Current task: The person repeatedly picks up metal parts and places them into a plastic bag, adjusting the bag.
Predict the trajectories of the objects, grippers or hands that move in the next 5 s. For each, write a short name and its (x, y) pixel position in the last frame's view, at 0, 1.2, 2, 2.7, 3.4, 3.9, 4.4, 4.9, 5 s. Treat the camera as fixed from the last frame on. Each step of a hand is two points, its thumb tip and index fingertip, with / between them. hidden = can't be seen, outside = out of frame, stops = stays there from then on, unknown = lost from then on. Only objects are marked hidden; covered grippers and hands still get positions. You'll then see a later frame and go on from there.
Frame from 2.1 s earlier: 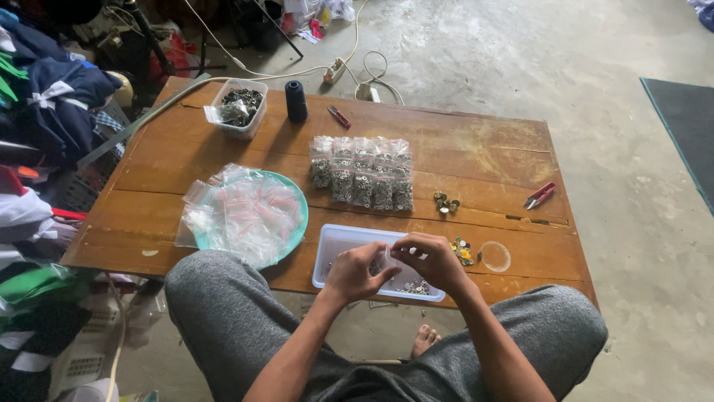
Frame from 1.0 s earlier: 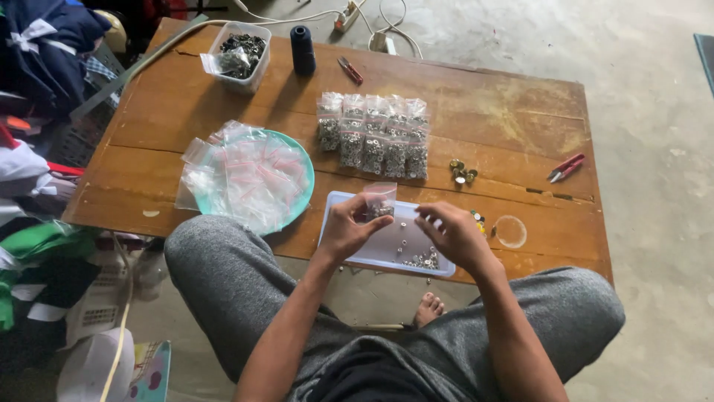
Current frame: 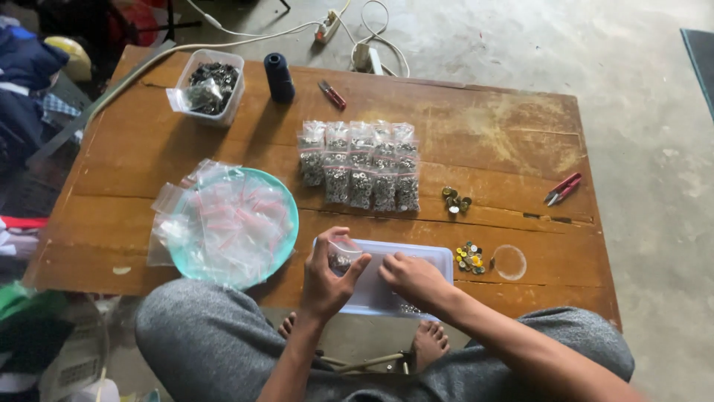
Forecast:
small clear zip bag of metal parts: (343, 255) (358, 243) (366, 267) (374, 266) (375, 262) (373, 261) (377, 263) (387, 264) (388, 267)
left hand: (370, 257)/(346, 230) (367, 244)/(364, 220) (381, 284)/(375, 266) (379, 280)/(377, 253) (380, 277)/(375, 251) (380, 276)/(373, 250) (387, 277)/(380, 249) (397, 280)/(386, 260) (400, 282)/(389, 261)
right hand: (396, 277)/(387, 273) (403, 270)/(398, 263) (394, 302)/(384, 305) (412, 279)/(414, 277) (410, 291)/(413, 289) (413, 288)/(410, 283) (420, 283)/(416, 283) (405, 261)/(399, 253) (400, 263)/(395, 256)

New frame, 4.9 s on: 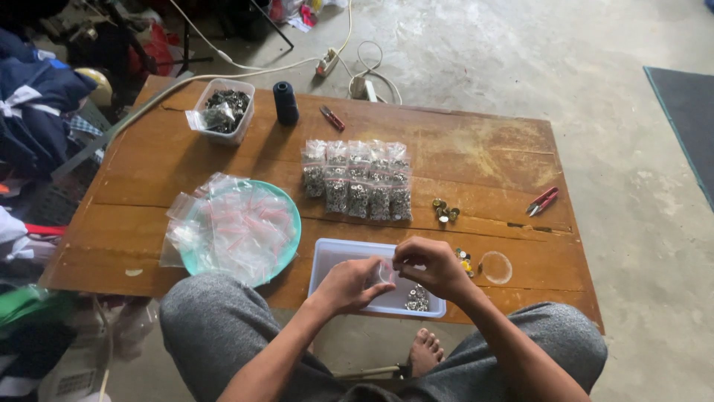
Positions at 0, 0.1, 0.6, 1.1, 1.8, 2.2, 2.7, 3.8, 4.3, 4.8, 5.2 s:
small clear zip bag of metal parts: (382, 274) (383, 276) (382, 275) (374, 268) (368, 260) (368, 259) (372, 260) (370, 258) (360, 258) (356, 254) (363, 257)
left hand: (391, 288)/(381, 271) (394, 290)/(384, 271) (393, 285)/(384, 267) (393, 288)/(387, 244) (384, 270)/(374, 261) (384, 268)/(377, 260) (378, 266)/(372, 257) (378, 261)/(371, 255) (376, 257)/(370, 250) (379, 258)/(365, 242) (381, 261)/(372, 253)
right hand: (398, 269)/(393, 261) (394, 271)/(389, 263) (391, 265)/(387, 262) (387, 271)/(379, 266) (402, 272)/(395, 261) (408, 287)/(402, 287) (399, 331)/(402, 292) (389, 318)/(408, 311) (384, 275)/(406, 292) (390, 277)/(391, 282) (400, 275)/(394, 273)

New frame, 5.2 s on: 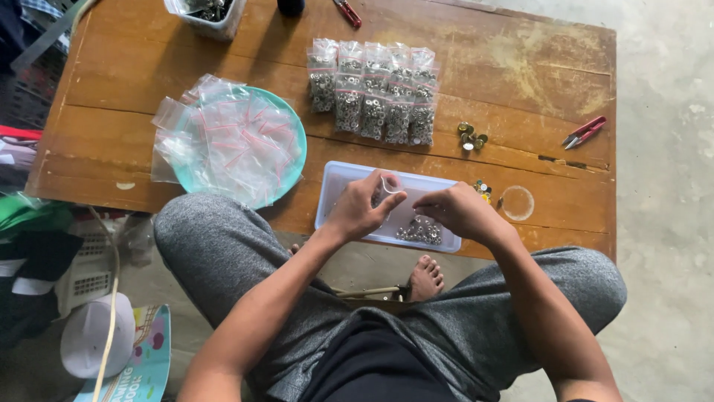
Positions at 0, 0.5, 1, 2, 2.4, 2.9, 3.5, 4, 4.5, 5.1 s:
small clear zip bag of metal parts: (385, 190) (393, 195) (398, 198) (400, 201) (399, 198) (393, 187) (379, 180) (364, 184) (369, 184) (384, 192)
handful of small silver metal parts: hidden (421, 198) (423, 197) (424, 193) (415, 190) (432, 182) hidden hidden hidden hidden
left hand: (406, 195)/(395, 186) (410, 207)/(401, 191) (411, 209)/(404, 194) (411, 209)/(405, 194) (418, 210)/(408, 197) (414, 196)/(404, 189) (402, 198)/(387, 165) (385, 197)/(374, 170) (388, 195)/(378, 169) (403, 208)/(394, 181)
right hand: (423, 211)/(416, 209) (430, 207)/(419, 203) (436, 208)/(425, 208) (435, 201)/(424, 197) (418, 193)/(415, 190) (428, 184)/(430, 180) (419, 228)/(414, 220) (447, 211)/(448, 203) (457, 210)/(446, 205) (498, 185)/(493, 181)

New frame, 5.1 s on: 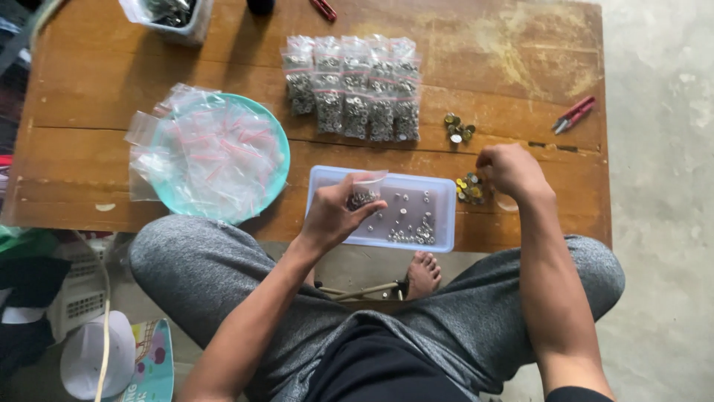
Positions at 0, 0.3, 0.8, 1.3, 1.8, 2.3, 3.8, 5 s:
small clear zip bag of metal parts: (364, 191) (354, 187) (361, 197) (364, 203) (368, 206) (355, 193) (351, 187) (378, 207)
left hand: (384, 206)/(373, 179) (374, 191)/(361, 166) (377, 205)/(369, 182) (382, 216)/(375, 189) (379, 218)/(376, 192) (373, 201)/(365, 183) (375, 189)/(361, 167) (395, 218)/(389, 187)
right hand: (484, 171)/(478, 167) (471, 149)/(470, 141) (395, 206)/(394, 199) (387, 211)/(381, 203) (376, 223)/(377, 218) (389, 236)/(396, 237) (402, 243)/(404, 239) (397, 204)/(384, 200)

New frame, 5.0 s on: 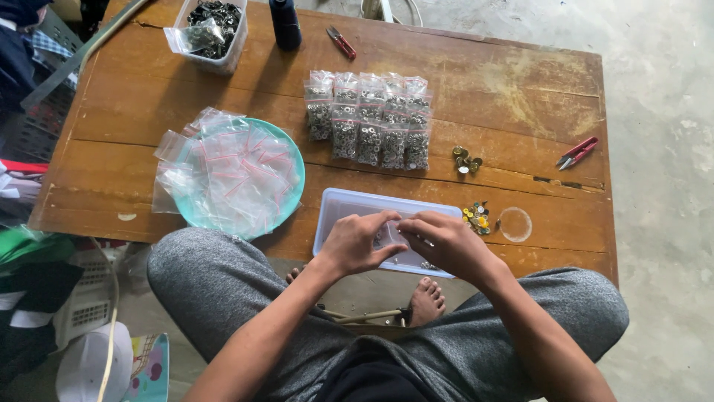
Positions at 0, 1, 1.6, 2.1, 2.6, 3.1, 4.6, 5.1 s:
small clear zip bag of metal parts: (387, 236) (377, 220) (375, 221) (374, 219) (376, 220) (377, 222) (403, 259) (404, 253)
left hand: (403, 248)/(399, 217) (394, 229)/(381, 217) (394, 227)/(378, 215) (394, 225)/(378, 215) (396, 226)/(379, 217) (400, 230)/(382, 221) (414, 275)/(418, 249) (421, 270)/(416, 262)
right hand: (406, 234)/(394, 229) (433, 241)/(425, 236) (435, 240)/(436, 243) (421, 262)/(421, 261) (420, 261)/(420, 259) (422, 253)/(418, 254) (426, 268)/(424, 263) (424, 259)/(413, 246)

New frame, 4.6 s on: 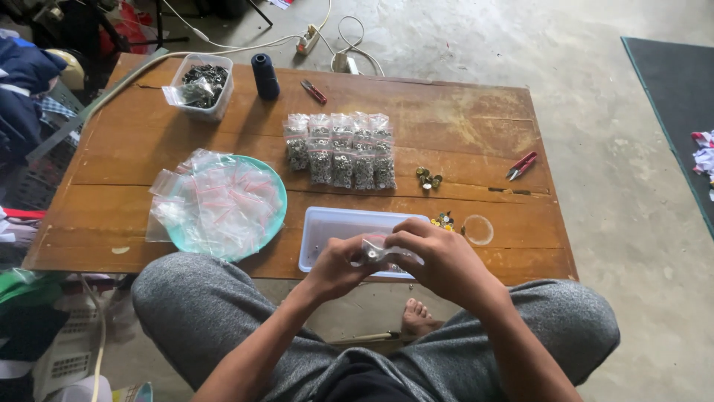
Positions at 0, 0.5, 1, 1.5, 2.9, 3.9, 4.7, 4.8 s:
small clear zip bag of metal parts: (374, 252) (375, 248) (349, 239) (351, 240) (348, 245) (354, 250) (361, 252) (361, 251)
left hand: (386, 269)/(388, 245) (392, 263)/(387, 257) (372, 245)/(356, 241) (370, 245)/(355, 245) (367, 249)/(357, 252) (374, 254)/(361, 245) (379, 259)/(362, 246) (380, 257)/(362, 247)
right hand: (393, 255)/(390, 250) (392, 250)/(381, 239) (376, 266)/(375, 264) (358, 300)/(381, 296) (394, 317)/(405, 301) (406, 281)/(404, 290) (406, 278)/(402, 283) (410, 276)/(404, 278)

